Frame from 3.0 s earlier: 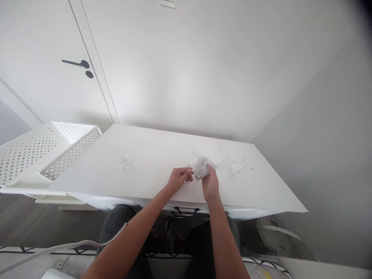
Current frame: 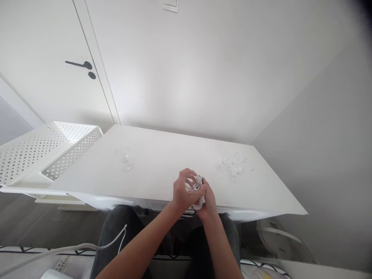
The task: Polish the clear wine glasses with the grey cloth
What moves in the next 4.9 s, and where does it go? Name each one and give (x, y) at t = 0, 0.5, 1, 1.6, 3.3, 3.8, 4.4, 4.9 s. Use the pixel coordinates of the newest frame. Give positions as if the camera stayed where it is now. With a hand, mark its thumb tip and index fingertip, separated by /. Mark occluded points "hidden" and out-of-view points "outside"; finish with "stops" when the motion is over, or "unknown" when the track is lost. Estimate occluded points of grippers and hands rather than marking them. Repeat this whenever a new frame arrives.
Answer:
grey cloth: (198, 194) (198, 199) (195, 205) (199, 195) (222, 184) (221, 184) (229, 204) (204, 208)
clear wine glass: (192, 184) (187, 181) (190, 183) (197, 176) (225, 168) stops
left hand: (203, 185)/(194, 174) (197, 181)/(190, 174) (201, 188)/(196, 178) (208, 178)/(199, 171) unknown
right hand: (201, 178)/(197, 183) (198, 183)/(196, 189) (194, 182)/(189, 188) (201, 200)/(194, 187) (224, 187)/(221, 177) (223, 187)/(222, 177) (231, 201)/(229, 197) (215, 217)/(209, 202)

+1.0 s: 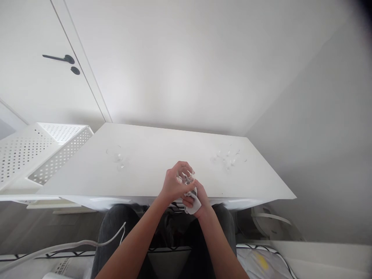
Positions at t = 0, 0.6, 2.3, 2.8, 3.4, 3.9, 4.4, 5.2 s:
grey cloth: (192, 200) (195, 190) (218, 177) (217, 177) (224, 196) (201, 202) (195, 203) (189, 183)
clear wine glass: (185, 178) (193, 172) (220, 162) stops
clear wine glass: (117, 157) (117, 157) (117, 157) (117, 157) (117, 157) (117, 157) (117, 157) (168, 175)
left hand: (196, 182)/(191, 173) (203, 172)/(195, 166) unknown
right hand: (190, 178)/(185, 183) (198, 194)/(190, 182) (219, 180)/(217, 170) (219, 180)/(217, 171) (226, 193)/(224, 189) (211, 209)/(205, 195) (209, 197)/(200, 192) (190, 187)/(189, 181)

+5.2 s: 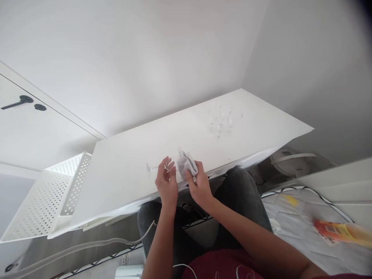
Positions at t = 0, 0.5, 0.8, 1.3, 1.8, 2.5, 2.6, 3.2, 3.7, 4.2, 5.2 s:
grey cloth: (187, 166) (191, 178) (189, 177) (191, 183) (193, 174) (211, 152) (208, 155) (198, 171) (192, 182) (190, 169) (192, 200)
clear wine glass: (163, 167) (173, 169) (176, 174) (173, 178) (177, 176) (190, 179) (188, 178) (198, 182) (193, 186) (192, 176) (178, 184)
left hand: (173, 165)/(168, 158) (182, 181)/(186, 170) (178, 173)/(182, 169) (176, 175)/(183, 173) (183, 174)/(185, 168) (193, 188)/(194, 199) (193, 187)/(195, 196) (198, 185)/(204, 197) (194, 191)/(195, 198) (195, 181)/(195, 182) (180, 177)/(180, 173)
right hand: (188, 169)/(188, 163) (198, 170)/(188, 158) (190, 184)/(183, 168) (190, 193)/(182, 174) (194, 177)/(191, 163) (217, 155)/(218, 141) (212, 158)/(213, 146) (209, 158)/(192, 161) (190, 184)/(182, 181) (202, 159)/(190, 172) (191, 187)/(185, 196)

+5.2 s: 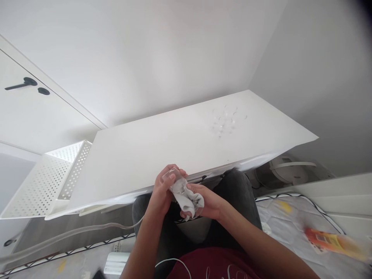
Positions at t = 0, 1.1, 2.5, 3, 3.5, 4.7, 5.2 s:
grey cloth: (187, 196) (192, 178) (199, 187) (198, 191) (199, 179) (240, 143) (249, 152)
clear wine glass: (174, 180) (177, 189) (191, 202) (177, 188) (182, 174) (241, 132) (242, 132)
left hand: (176, 173)/(178, 169) (183, 181)/(168, 178) (205, 211)/(192, 204) (193, 193)/(181, 179) (189, 170)/(180, 162) (196, 237)/(181, 247) unknown
right hand: (187, 183)/(180, 192) (199, 166)/(184, 167) (200, 167)/(189, 172) (194, 170)/(192, 179) (196, 174)/(191, 172) (234, 141)/(236, 141) (240, 148)/(247, 146)

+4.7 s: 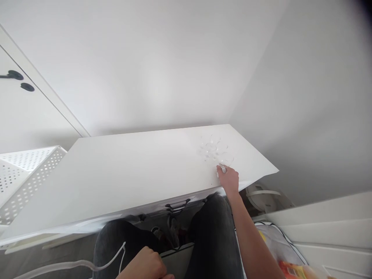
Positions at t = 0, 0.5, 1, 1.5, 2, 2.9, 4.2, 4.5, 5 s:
grey cloth: (223, 169) (230, 178) (179, 245) (149, 244) (158, 235) (180, 255) (179, 223) (180, 221) (168, 216)
right hand: (218, 166)/(219, 167) (223, 173)/(229, 172) (188, 216)/(180, 216) (168, 218)/(161, 213) (172, 226)/(176, 231) (183, 236)/(182, 224) (197, 193)/(202, 195) (202, 192)/(201, 193) (171, 240)/(159, 228)

